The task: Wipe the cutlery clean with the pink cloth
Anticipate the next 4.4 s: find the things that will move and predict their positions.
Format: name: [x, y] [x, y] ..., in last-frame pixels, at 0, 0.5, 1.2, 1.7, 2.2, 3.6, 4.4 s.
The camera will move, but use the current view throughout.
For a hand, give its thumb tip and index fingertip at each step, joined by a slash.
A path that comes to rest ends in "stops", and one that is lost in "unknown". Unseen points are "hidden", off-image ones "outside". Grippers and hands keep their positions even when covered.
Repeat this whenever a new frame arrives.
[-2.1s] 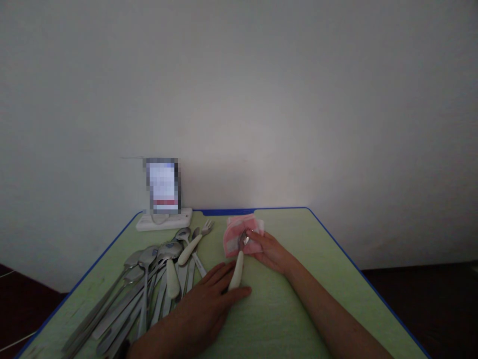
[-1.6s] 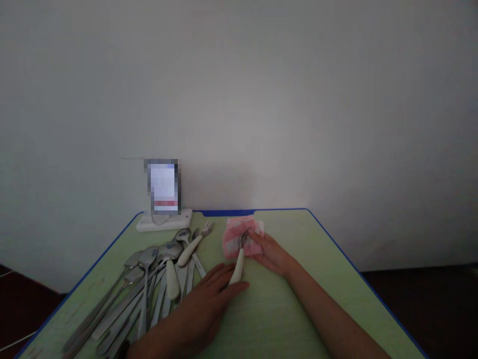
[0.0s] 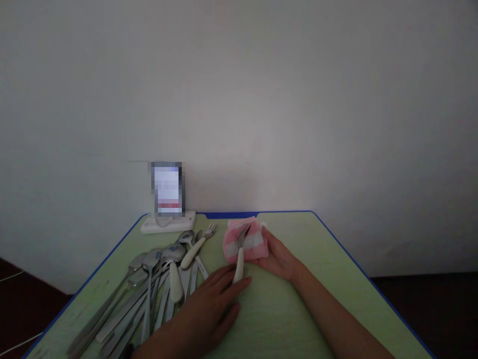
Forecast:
right hand: [260, 226]/[241, 232] [251, 241]/[240, 236] [250, 243]/[240, 238] [251, 242]/[241, 236] [251, 242]/[242, 238] [251, 242]/[241, 237] [265, 222]/[250, 228]

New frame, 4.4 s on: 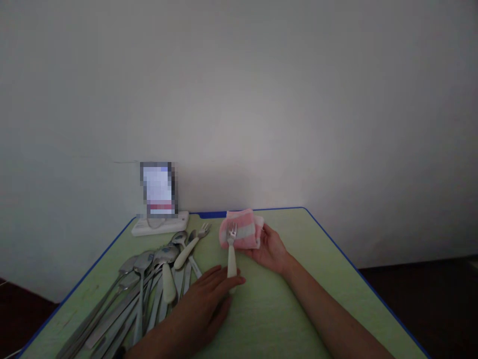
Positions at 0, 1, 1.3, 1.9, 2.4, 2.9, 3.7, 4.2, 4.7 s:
small fork with cream handle: [232, 257] [235, 267] [234, 268] [233, 266] stops
pink and white striped cloth: [241, 230] [242, 244] [242, 244] [238, 241] [238, 243] [238, 242] [237, 244] [246, 236] [242, 239]
left hand: [225, 299]/[244, 280] [232, 305]/[231, 313] [232, 306]/[231, 314] [232, 304]/[233, 311] [231, 304]/[233, 310] [232, 303]/[234, 310] [231, 305]/[235, 310] [228, 300]/[246, 286] [227, 303]/[245, 287]
right hand: [256, 219]/[241, 225] [240, 248]/[238, 245] [238, 251]/[236, 245] [246, 234]/[240, 239] [240, 247]/[237, 241] [240, 246]/[237, 242] [234, 246]/[232, 244] [255, 217]/[238, 229] [248, 225]/[237, 230]

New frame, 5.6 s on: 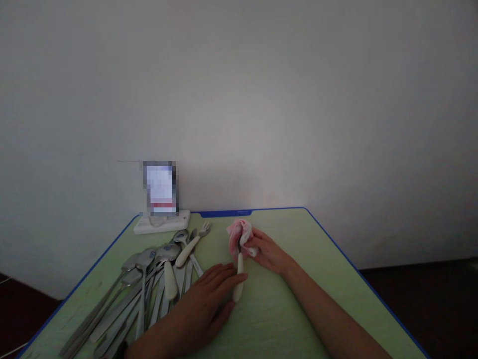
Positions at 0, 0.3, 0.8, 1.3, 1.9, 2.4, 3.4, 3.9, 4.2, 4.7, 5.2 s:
small fork with cream handle: [240, 263] [234, 262] [229, 259] [230, 260] [234, 264] [234, 261] [234, 263] [233, 261] [234, 265] [237, 269] [230, 258]
pink and white striped cloth: [240, 238] [234, 237] [220, 237] [235, 236] [235, 231] [247, 224] [238, 241] [248, 227] [239, 233] [249, 230] [243, 237]
left hand: [226, 301]/[247, 279] [228, 302]/[240, 264] [224, 297]/[234, 257] [223, 298]/[239, 268] [222, 301]/[243, 275] [228, 300]/[243, 269] [228, 299]/[243, 273] [228, 296]/[240, 267] [229, 301]/[243, 274] [228, 299]/[245, 277] [224, 287]/[237, 270]
right hand: [244, 243]/[239, 232] [248, 226]/[238, 226] [242, 235]/[234, 230] [246, 229]/[233, 232] [253, 221]/[235, 231] [259, 216]/[244, 218] [238, 241]/[237, 232] [250, 223]/[245, 225] [253, 229]/[236, 231] [256, 218]/[242, 227] [252, 221]/[236, 231]

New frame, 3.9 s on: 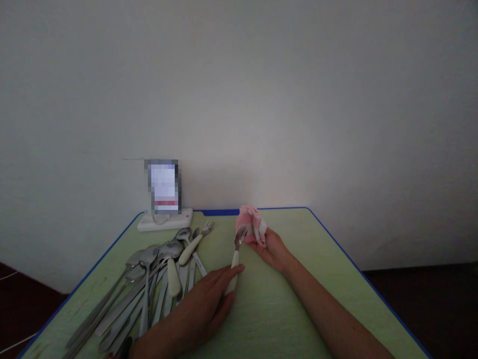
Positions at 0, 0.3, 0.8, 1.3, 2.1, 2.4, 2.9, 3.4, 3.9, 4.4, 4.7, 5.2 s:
small fork with cream handle: [235, 259] [237, 263] [240, 267] [232, 257] [234, 259] [235, 260] [235, 262] [238, 262] [230, 259] [230, 254] [226, 249] [225, 247]
pink and white striped cloth: [251, 225] [242, 231] [251, 228] [246, 236] [245, 237] [245, 237] [245, 237] [248, 239] [241, 236] [245, 231] [227, 241] [228, 240]
left hand: [230, 294]/[243, 266] [231, 299]/[246, 272] [230, 297]/[247, 276] [227, 285]/[239, 268] [227, 285]/[242, 267] [229, 287]/[244, 267] [231, 290]/[244, 268] [229, 293]/[243, 270] [226, 288]/[238, 261] [224, 276]/[234, 258] [222, 268]/[229, 257] [221, 263]/[227, 256]
right hand: [253, 222]/[248, 224] [256, 227]/[238, 229] [259, 217]/[244, 226] [254, 220]/[239, 229] [254, 219]/[240, 231] [254, 220]/[240, 232] [253, 220]/[240, 233] [250, 220]/[238, 231] [250, 221]/[236, 231] [254, 218]/[239, 222] [238, 227]/[223, 229] [254, 221]/[227, 228]

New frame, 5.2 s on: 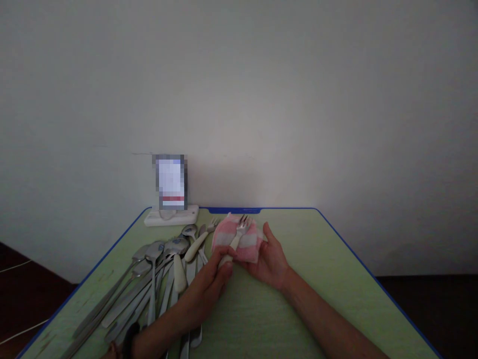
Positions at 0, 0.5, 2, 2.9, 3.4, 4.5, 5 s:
small fork with cream handle: [233, 245] [232, 244] [241, 258] [243, 249] [242, 248] [241, 243] [241, 234]
pink and white striped cloth: [237, 238] [236, 238] hidden [252, 228] [248, 233] stops
left hand: [230, 262]/[235, 254] [229, 261]/[234, 252] [239, 283]/[248, 272] [235, 270]/[241, 253] [235, 267]/[239, 249] [238, 267]/[231, 282] [235, 262]/[233, 278]

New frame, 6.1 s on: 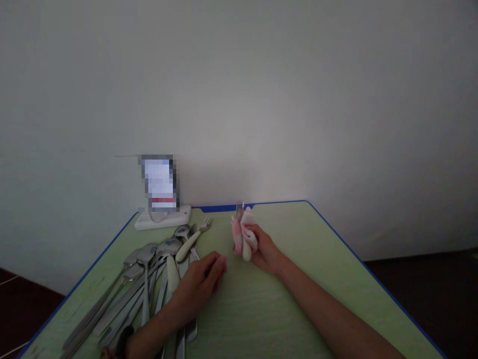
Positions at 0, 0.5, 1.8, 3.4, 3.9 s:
small fork with cream handle: [243, 231] [228, 263] [230, 256] [225, 247] [232, 233]
pink and white striped cloth: [243, 232] [228, 266] [239, 253] [229, 247] [230, 232]
left hand: [225, 256]/[221, 276] [214, 245]/[210, 263] [215, 248]/[212, 249] [211, 245]/[205, 245] [226, 256]/[226, 261]
right hand: [241, 227]/[240, 233] [229, 272]/[230, 272] [243, 246]/[241, 249] [236, 239]/[217, 244] [239, 234]/[235, 233]

